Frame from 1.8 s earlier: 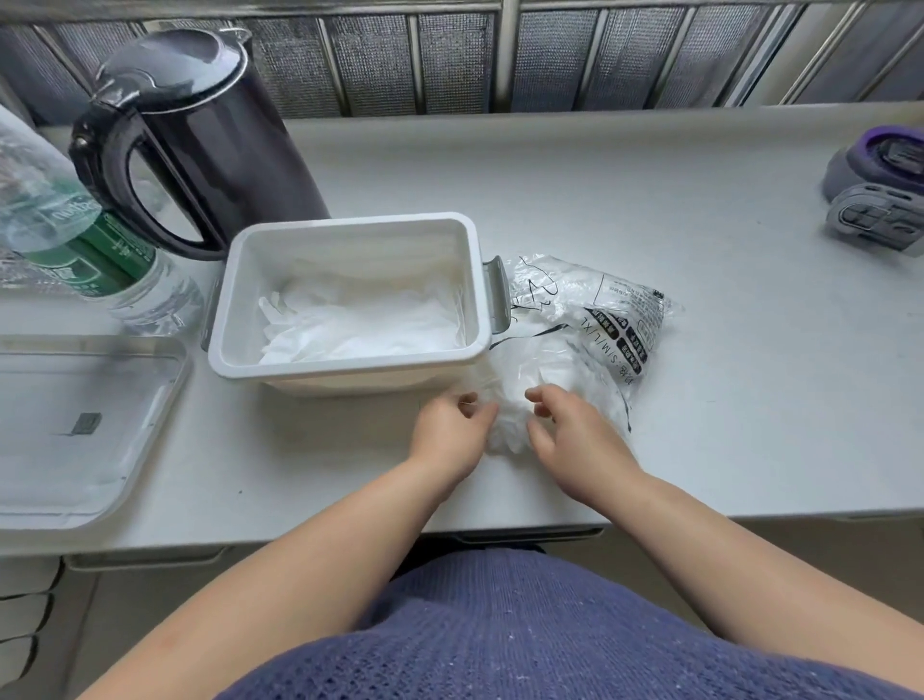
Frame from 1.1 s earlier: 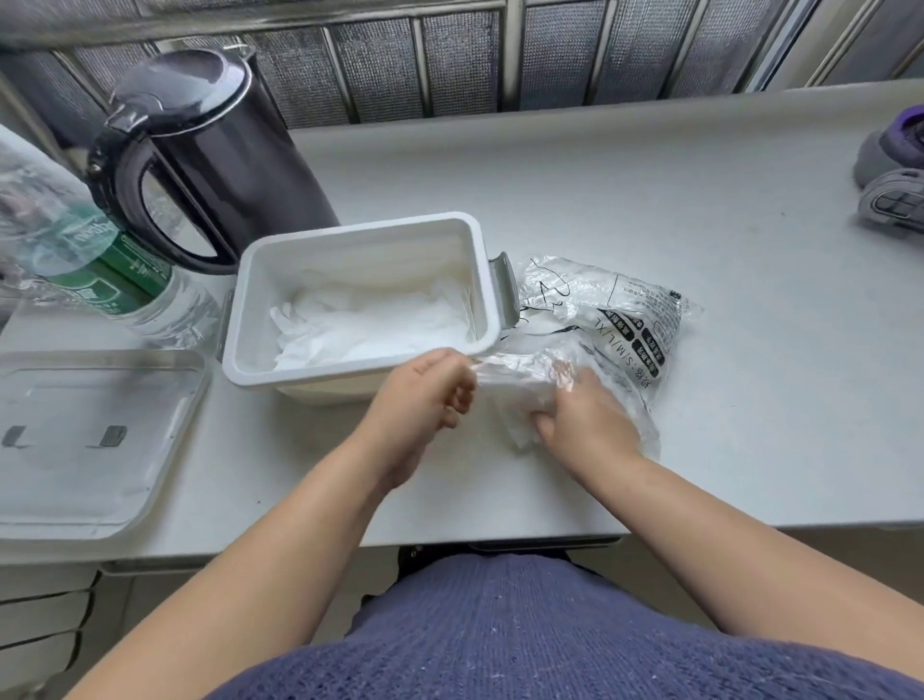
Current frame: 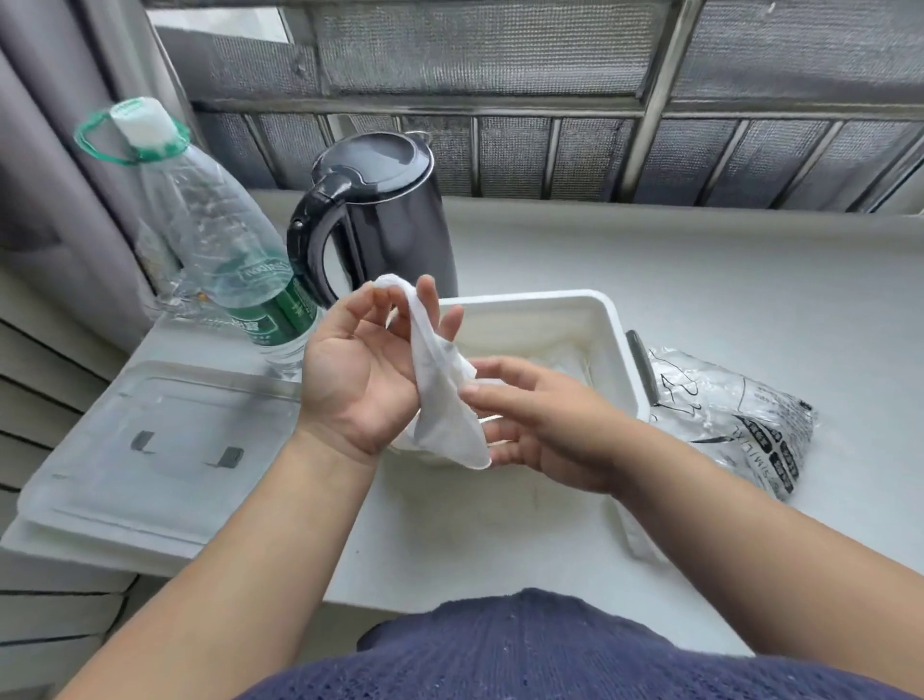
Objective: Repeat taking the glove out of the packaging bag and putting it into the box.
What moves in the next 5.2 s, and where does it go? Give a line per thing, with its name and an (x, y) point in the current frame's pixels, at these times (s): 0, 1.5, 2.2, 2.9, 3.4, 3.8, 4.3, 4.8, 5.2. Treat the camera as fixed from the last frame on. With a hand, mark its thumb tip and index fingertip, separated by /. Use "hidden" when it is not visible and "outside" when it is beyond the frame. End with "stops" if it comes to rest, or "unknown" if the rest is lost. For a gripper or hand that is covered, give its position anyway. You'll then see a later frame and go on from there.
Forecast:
white disposable glove: (440, 387) (501, 395) (480, 380) (480, 380) (480, 380) (480, 380) (480, 380) (480, 380) hidden
white disposable glove: hidden hidden hidden hidden (682, 504) (733, 508) (679, 480) (572, 400) (492, 348)
left hand: (392, 283)/(395, 291) (459, 363)/(460, 347) (507, 460)/(494, 424) (567, 522)/(579, 507) (644, 524)/(665, 523) (642, 488)/(669, 507) (643, 447)/(689, 458) (550, 407)/(581, 411) (446, 320)/(444, 314)
right hand: (451, 393)/(445, 375) (559, 345)/(541, 322) (530, 377)/(533, 355) (637, 521)/(652, 505) (666, 506)/(672, 533) (740, 500)/(761, 532) (785, 398)/(803, 420) (638, 334)/(625, 333) (571, 287)/(575, 291)

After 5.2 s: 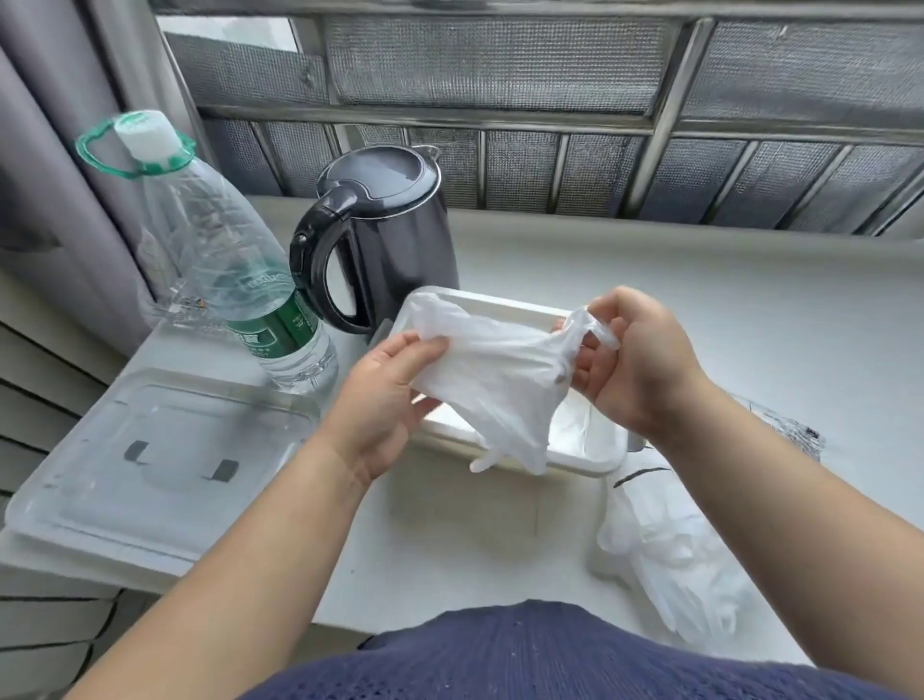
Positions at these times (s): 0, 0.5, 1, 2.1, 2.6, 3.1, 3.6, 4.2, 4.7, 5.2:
white disposable glove: (498, 375) (496, 284) (478, 296) (503, 394) (492, 404) stops
white disposable glove: hidden hidden hidden hidden hidden hidden hidden (680, 586) (771, 637) (596, 468)
left hand: (452, 344)/(450, 337) (426, 276)/(478, 302) (414, 286)/(442, 289) (442, 392)/(475, 386) (457, 406)/(463, 396) (478, 446)/(468, 444) (594, 520)/(601, 508) (632, 586)/(636, 528) (647, 593)/(648, 595) (473, 391)/(562, 405)
right hand: (580, 314)/(584, 319) (471, 286)/(448, 298) (521, 273)/(483, 268) (563, 410)/(553, 423) (540, 415)/(529, 408) (568, 420)/(551, 402) (638, 573)/(630, 576) (649, 550)/(643, 559) (710, 511)/(713, 547) (627, 422)/(573, 417)

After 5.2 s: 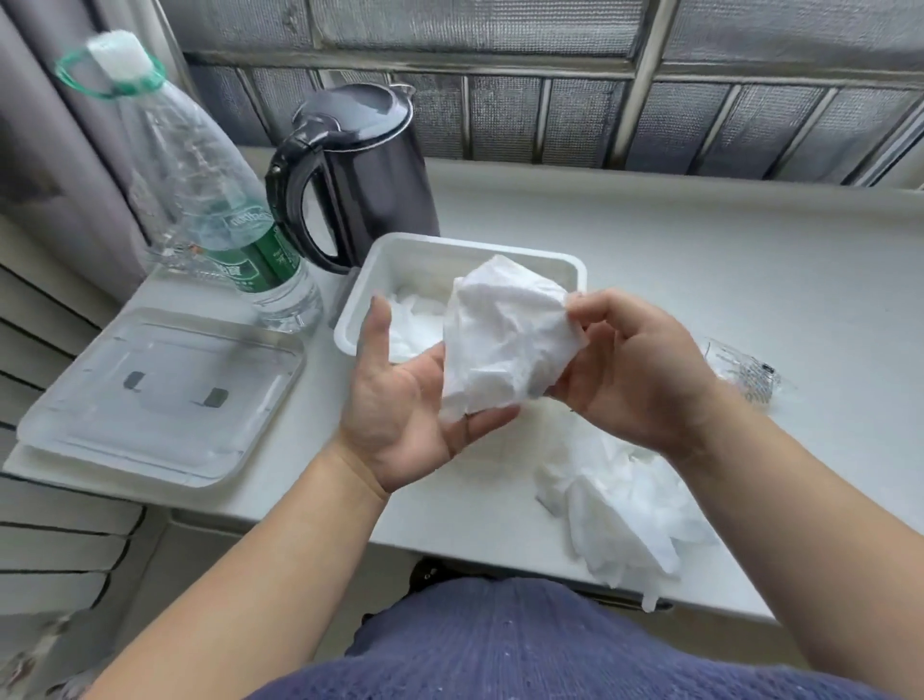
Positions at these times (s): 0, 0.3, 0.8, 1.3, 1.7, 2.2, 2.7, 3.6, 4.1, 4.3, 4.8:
clear printed plastic packaging bag: (744, 375) (744, 375) (744, 375) (744, 375) (744, 375) (744, 375) (744, 375) (744, 375) (681, 371) (691, 344) (710, 334)
bunch of white disposable gloves: (618, 505) (618, 505) (618, 505) (618, 505) (618, 505) (618, 505) (618, 505) (618, 505) (616, 498) (657, 471) (603, 487)
white disposable glove: (502, 339) (434, 315) (402, 252) (428, 253) (449, 310) (457, 332) stops
left hand: (410, 290)/(504, 316) (416, 304)/(421, 271) (376, 232)/(395, 216) (399, 240)/(408, 241) (404, 271)/(395, 216) (412, 332)/(418, 350) (430, 335)/(458, 315) (513, 357)/(538, 355) (584, 465)/(574, 415) (632, 437)/(634, 388) (582, 438)/(592, 402)
right hand: (549, 317)/(501, 313) (495, 311)/(488, 314) (413, 194)/(396, 194) (489, 232)/(485, 240) (522, 268)/(536, 244) (525, 327)/(510, 338) (492, 319)/(480, 311) (570, 355)/(598, 322) (642, 422)/(665, 383) (683, 368)/(720, 336) (642, 436)/(656, 450)

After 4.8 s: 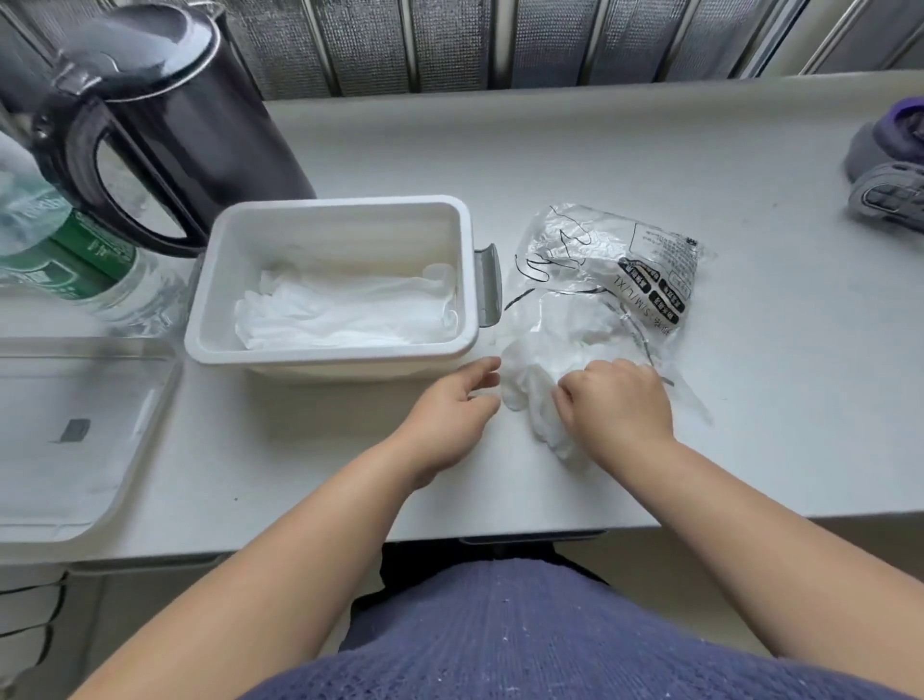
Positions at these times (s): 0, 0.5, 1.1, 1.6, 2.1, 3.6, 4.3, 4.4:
white disposable glove: (549, 393) (519, 358) (364, 211) (197, 234) (116, 216) (107, 138) (303, 285) (305, 295)
left hand: (495, 396)/(503, 355) (509, 399)/(520, 360) (440, 313)/(508, 310) (306, 237)/(331, 243) (269, 250)/(305, 233) (185, 205)/(196, 196) (326, 292)/(346, 276) (333, 319)/(350, 311)
right hand: (557, 381)/(573, 392) (540, 316)/(537, 335) (522, 194)/(480, 206) (327, 181)/(333, 225) (265, 212)/(299, 231) (335, 162)/(326, 164) (410, 246)/(399, 220) (385, 277)/(366, 263)

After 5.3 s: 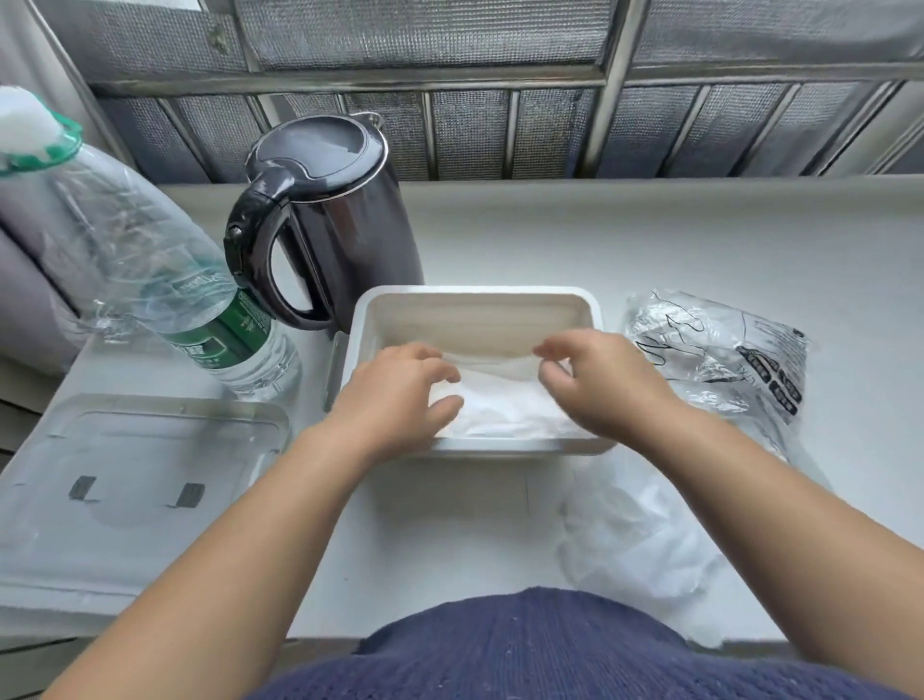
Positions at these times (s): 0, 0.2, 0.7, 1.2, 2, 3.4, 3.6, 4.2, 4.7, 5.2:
white disposable glove: hidden hidden (666, 529) (717, 538) (822, 617) (478, 316) (489, 323) (482, 370) (479, 399) (509, 421)
left hand: (459, 390)/(460, 367) (508, 411)/(509, 393) (585, 512)/(599, 489) (615, 589)/(626, 548) (635, 467)/(572, 347) (479, 286)/(517, 324) (453, 333)/(469, 329) (428, 311)/(417, 276) (453, 400)/(441, 415) (523, 408)/(515, 398)
right hand: (542, 356)/(523, 344) (612, 390)/(592, 377) (648, 532)/(643, 521) (692, 500)/(682, 524) (674, 544)/(625, 495) (496, 282)/(481, 229) (515, 266)/(517, 232) (554, 325)/(539, 298) (527, 408)/(520, 388) (615, 384)/(607, 378)

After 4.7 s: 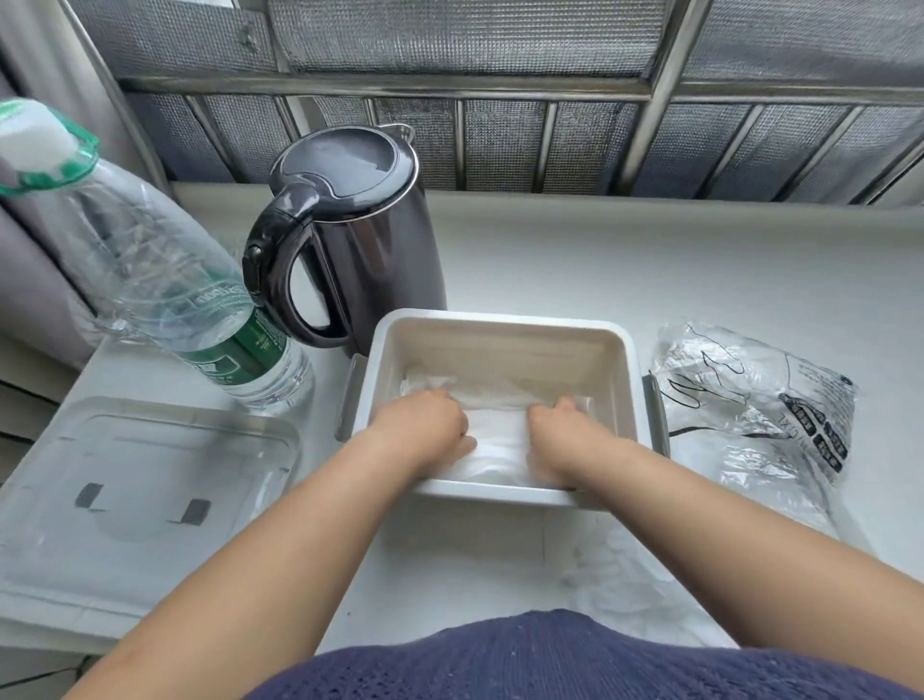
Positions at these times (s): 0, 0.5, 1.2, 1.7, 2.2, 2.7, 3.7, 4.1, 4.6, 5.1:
white disposable glove: (498, 436) (535, 483) (535, 483) (535, 483) (535, 483) hidden hidden hidden hidden hidden
white disposable glove: hidden hidden (701, 537) (762, 593) (796, 610) (546, 437) (506, 441) (499, 434) stops
left hand: (469, 428)/(456, 442) (546, 453)/(536, 437) (624, 540)/(633, 508) (694, 554)/(698, 499) (785, 585)/(743, 508) (481, 352)/(479, 367) (493, 399)/(513, 382) (467, 438)/(468, 390) (550, 476)/(549, 465) (570, 472)/(589, 450)
right hand: (546, 442)/(539, 418) (648, 434)/(638, 426) (710, 535)/(712, 573) (750, 506)/(735, 543) (720, 429)/(709, 460) (573, 399)/(528, 408) (525, 390)/(506, 362) (541, 436)/(535, 413) (652, 473)/(650, 482) (712, 529)/(723, 550)

